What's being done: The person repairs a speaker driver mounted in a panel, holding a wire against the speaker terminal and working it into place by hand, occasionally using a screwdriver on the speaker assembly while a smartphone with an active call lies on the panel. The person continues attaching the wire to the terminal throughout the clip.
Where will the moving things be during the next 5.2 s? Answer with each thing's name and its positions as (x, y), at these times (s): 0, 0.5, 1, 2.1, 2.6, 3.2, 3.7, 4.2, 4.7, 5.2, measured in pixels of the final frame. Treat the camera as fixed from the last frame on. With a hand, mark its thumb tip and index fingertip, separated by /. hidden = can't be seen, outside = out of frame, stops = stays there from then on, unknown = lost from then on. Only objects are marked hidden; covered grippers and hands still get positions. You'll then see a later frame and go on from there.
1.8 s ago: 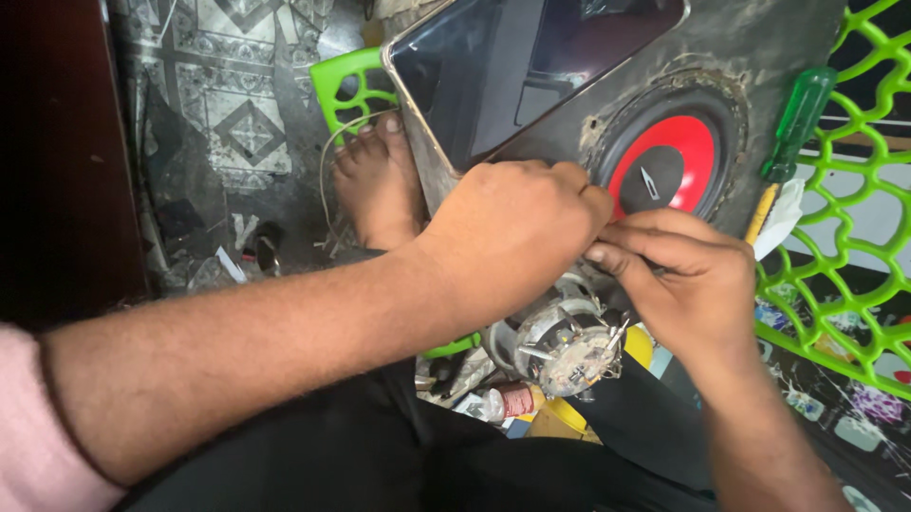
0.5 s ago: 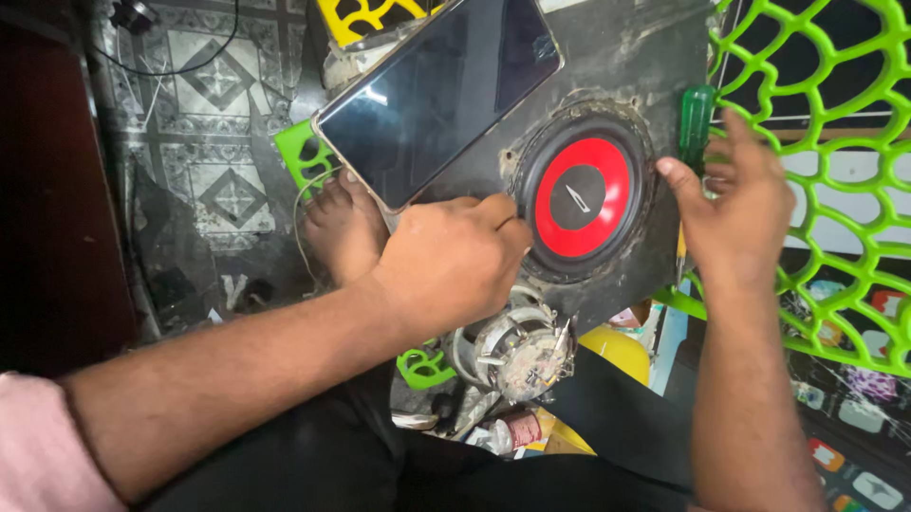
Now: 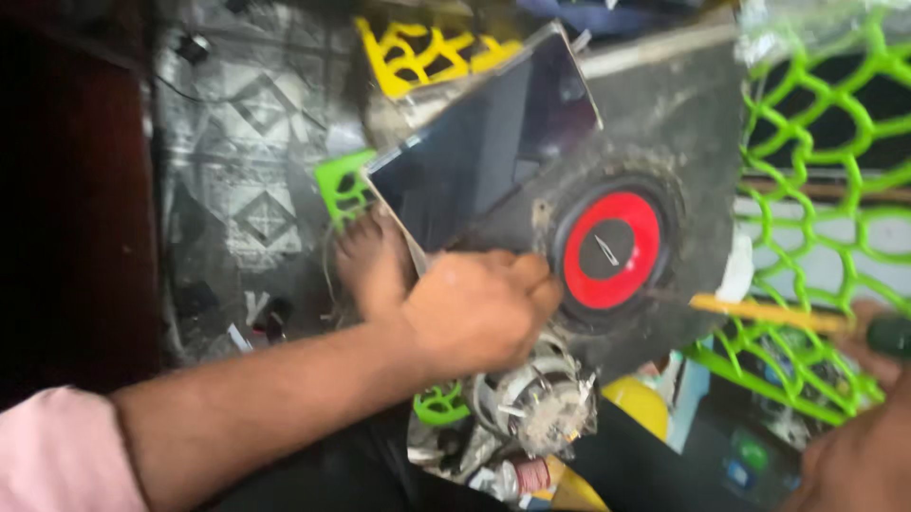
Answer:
green-handled screwdriver with yellow shaft: (811, 321) (759, 362) (734, 378) (727, 404) (744, 399) (716, 372) (750, 402) (836, 349) (778, 265) (734, 238)
left hand: (528, 319)/(533, 303) (528, 323)/(534, 304) (541, 312)/(536, 302) (524, 316)/(537, 302) (537, 314)/(544, 303) (532, 317)/(545, 304) (534, 310)/(540, 305) (545, 314)/(536, 306) (550, 285)/(552, 268) (525, 317)/(525, 300)
right hand: outside/(869, 312) (841, 421)/(820, 386) (794, 431)/(824, 416) (782, 465)/(776, 381) (791, 444)/(795, 386) (857, 461)/(765, 389) (787, 449)/(777, 369) (850, 412)/(872, 362) (740, 288)/(775, 277) (701, 286)/(736, 256)

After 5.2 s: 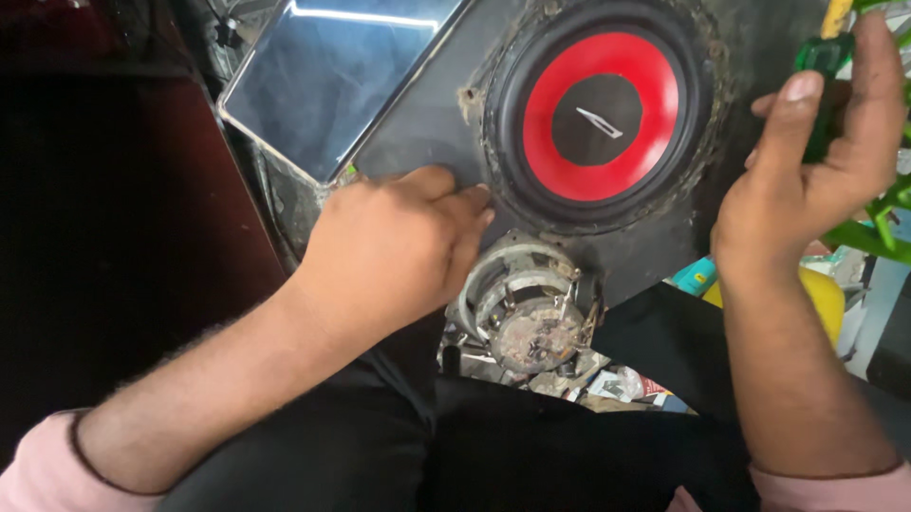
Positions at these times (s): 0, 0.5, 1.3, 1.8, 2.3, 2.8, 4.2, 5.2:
green-handled screwdriver with yellow shaft: (834, 24) (825, 58) (809, 12) (806, 14) (790, 30) (834, 27) hidden (836, 31)
left hand: (479, 223)/(478, 202) (538, 374)/(533, 352) (448, 202)/(463, 190) (484, 196)/(496, 185) (487, 194)/(499, 181) (484, 190)/(492, 175) (485, 195)/(503, 193) (497, 195)/(509, 189)
right hand: (789, 120)/(854, 54) (798, 96)/(836, 43) (786, 81)/(851, 4) (780, 78)/(839, 14) (765, 105)/(821, 39) (792, 105)/(848, 58) (793, 127)/(760, 130) (811, 87)/(780, 107)

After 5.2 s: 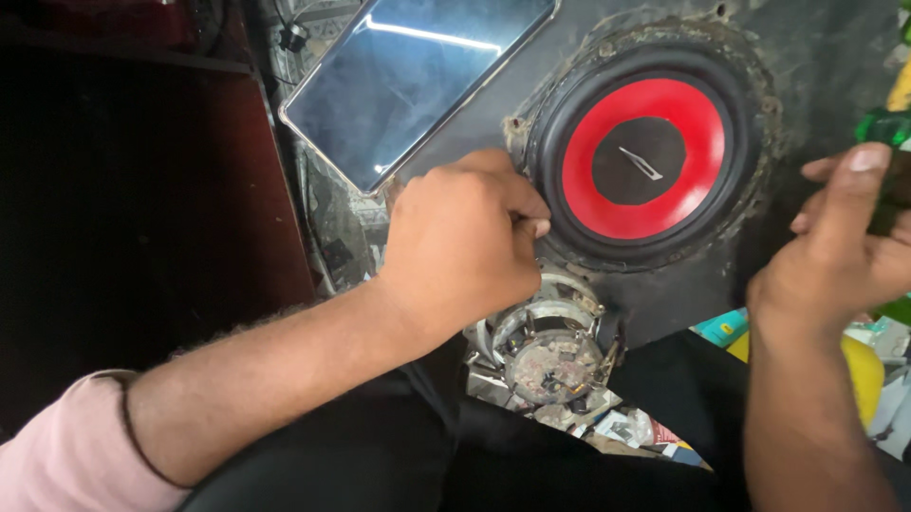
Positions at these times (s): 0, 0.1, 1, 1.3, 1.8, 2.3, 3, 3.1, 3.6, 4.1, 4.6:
green-handled screwdriver with yellow shaft: (897, 102) (901, 95) (786, 352) (863, 240) (809, 99) stops
small thin metal blade: (641, 164) (641, 164) (641, 164) (641, 164) (641, 164) (597, 187) (532, 223) (531, 220) (543, 224) (554, 227) (569, 228)
left hand: (526, 227)/(538, 222) (526, 230)/(536, 225) (508, 256)/(515, 242) (494, 219)/(488, 196) (451, 143)/(440, 234) (470, 292)/(489, 263) (486, 284)/(529, 232) (488, 283)/(528, 230) (488, 282)/(528, 233) (473, 299)/(463, 280) (472, 299)/(465, 278)
right hand: (865, 155)/(829, 171) (859, 161)/(881, 140) (834, 409)/(852, 356) (874, 312)/outside (681, 181)/(699, 156) (618, 242)/(625, 226) (559, 234)/(544, 213) (560, 233)/(538, 215) (556, 248)/(540, 221) (562, 235)/(560, 223) (582, 243)/(579, 227)

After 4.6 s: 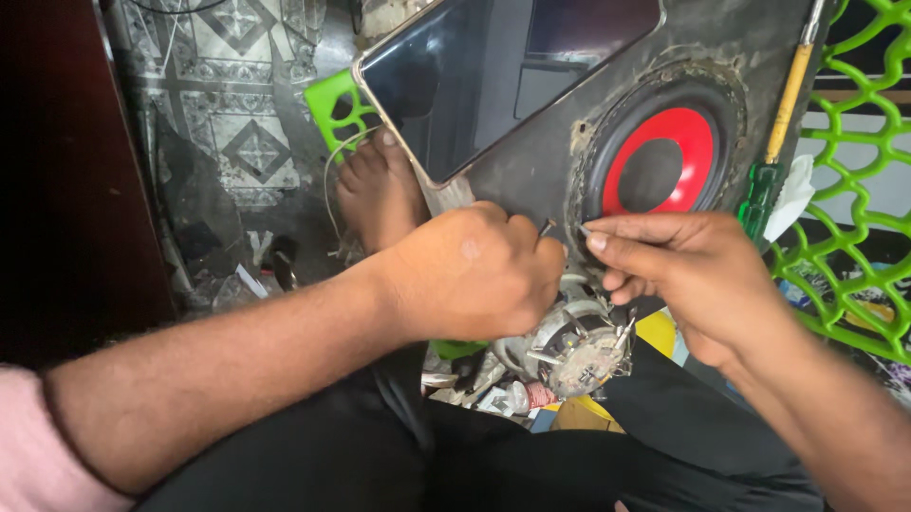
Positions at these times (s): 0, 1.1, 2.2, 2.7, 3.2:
small thin metal blade: (585, 230) (581, 234) (572, 234) (623, 213) (678, 191)
left hand: (521, 298)/(512, 277) (515, 296)/(508, 279) (556, 248)/(545, 248) (548, 263)/(575, 224) (523, 257)/(576, 222)
right hand: (604, 245)/(590, 230) (602, 251)/(590, 237) (578, 254)/(566, 238) (571, 270)/(570, 254) (661, 206)/(683, 185)

